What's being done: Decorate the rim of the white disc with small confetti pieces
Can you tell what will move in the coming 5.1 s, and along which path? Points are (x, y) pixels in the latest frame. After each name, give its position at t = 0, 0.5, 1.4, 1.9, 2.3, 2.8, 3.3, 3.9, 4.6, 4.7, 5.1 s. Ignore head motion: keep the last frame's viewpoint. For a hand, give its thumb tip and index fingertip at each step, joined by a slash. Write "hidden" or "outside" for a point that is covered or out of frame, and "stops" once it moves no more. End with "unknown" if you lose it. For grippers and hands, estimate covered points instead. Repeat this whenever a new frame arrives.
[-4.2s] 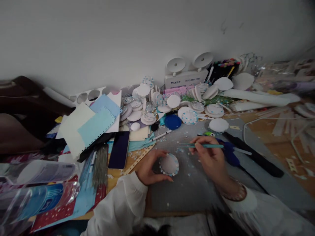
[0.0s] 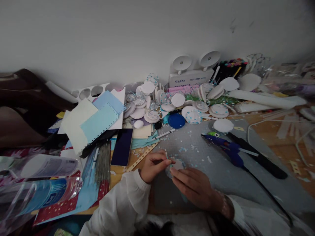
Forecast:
teal tweezers: (180, 190) (165, 163) (170, 166) (173, 166) (173, 167) (174, 167) (162, 175) stops
blue hot glue gun: (227, 147) (227, 147) (227, 147) (227, 147) (227, 147) (227, 147) (227, 147) (217, 149) (206, 150) (205, 151) (204, 152)
small pale confetti piece: hidden (162, 147) hidden hidden hidden hidden (171, 156) (170, 154) (172, 157) stops
left hand: (172, 161)/(174, 165) (165, 153)/(166, 160) (173, 166)/(172, 172) (175, 169)/(174, 173) (176, 170)/(175, 174) (176, 170)/(176, 176) (171, 160)/(171, 169) (170, 157)/(170, 166) (173, 161)/(172, 171) stops

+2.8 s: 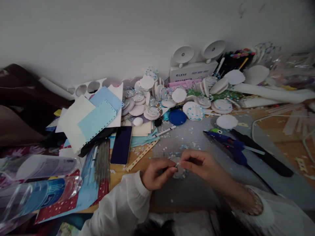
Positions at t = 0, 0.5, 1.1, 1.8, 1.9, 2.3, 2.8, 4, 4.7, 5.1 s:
teal tweezers: (175, 167) (162, 175) (161, 174) (162, 175) (162, 175) (162, 175) (162, 175) (180, 183) (216, 144) (201, 144)
blue hot glue gun: (230, 144) (230, 144) (219, 146) (208, 149) (207, 149) (206, 150) (206, 151) (228, 140) stops
left hand: (176, 170)/(177, 175) (172, 159)/(171, 168) (170, 156)/(170, 165) (174, 160)/(172, 170) (174, 160)/(172, 170) (175, 160)/(173, 171) (175, 161)/(173, 171) (181, 154)/(180, 166) (189, 183)/(176, 156) (188, 187)/(179, 157)
right hand: (179, 162)/(183, 168) (224, 166)/(224, 170) unknown

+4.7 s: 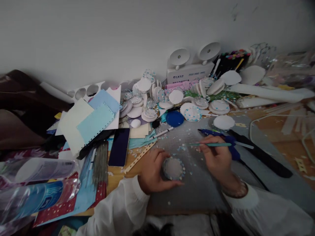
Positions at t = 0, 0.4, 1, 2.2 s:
teal tweezers: (212, 145) (197, 145) (195, 148) (192, 148)
right hand: (200, 144)/(200, 146) (192, 143)/(193, 146) stops

